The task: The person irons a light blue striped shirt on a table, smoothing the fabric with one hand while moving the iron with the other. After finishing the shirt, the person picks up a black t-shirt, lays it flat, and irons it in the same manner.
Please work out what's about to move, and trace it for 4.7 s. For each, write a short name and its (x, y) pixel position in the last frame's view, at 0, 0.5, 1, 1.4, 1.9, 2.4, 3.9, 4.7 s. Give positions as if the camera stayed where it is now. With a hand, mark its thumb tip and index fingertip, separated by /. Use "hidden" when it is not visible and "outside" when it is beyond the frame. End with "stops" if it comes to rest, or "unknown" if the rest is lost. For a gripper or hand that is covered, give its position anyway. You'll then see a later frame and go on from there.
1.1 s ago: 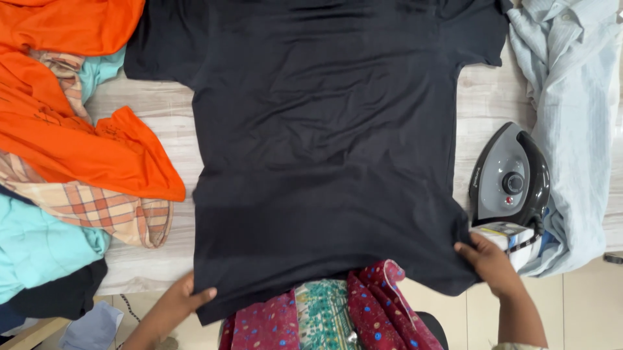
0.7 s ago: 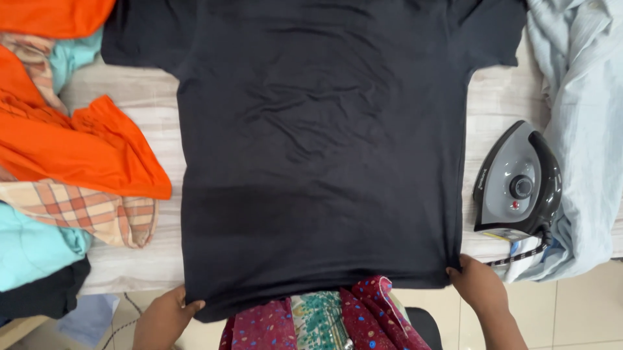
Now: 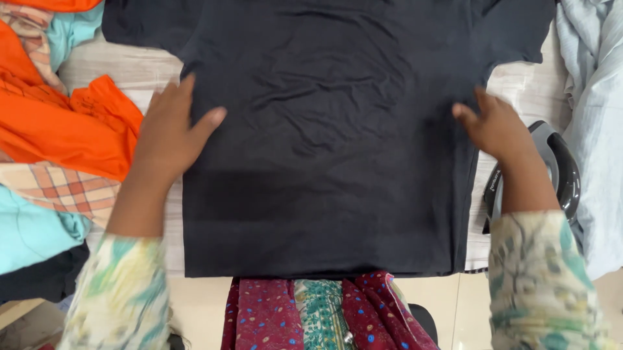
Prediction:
black t-shirt: (329, 107) (338, 107) (334, 98) (333, 105) (335, 101) (338, 106) (329, 116) (326, 133)
left hand: (223, 117)/(193, 82) (232, 46)/(194, 4) (311, 83)/(300, 44) (254, 83)/(222, 51) (302, 174)/(285, 138) (350, 214)/(356, 176) (247, 95)/(215, 62) (285, 236)/(275, 198)
right hand: (457, 109)/(481, 89) (457, 65)/(492, 35) (321, 89)/(327, 53) (417, 88)/(446, 64) (360, 137)/(380, 108) (318, 30)/outside (424, 111)/(457, 85) (301, 258)/(307, 218)

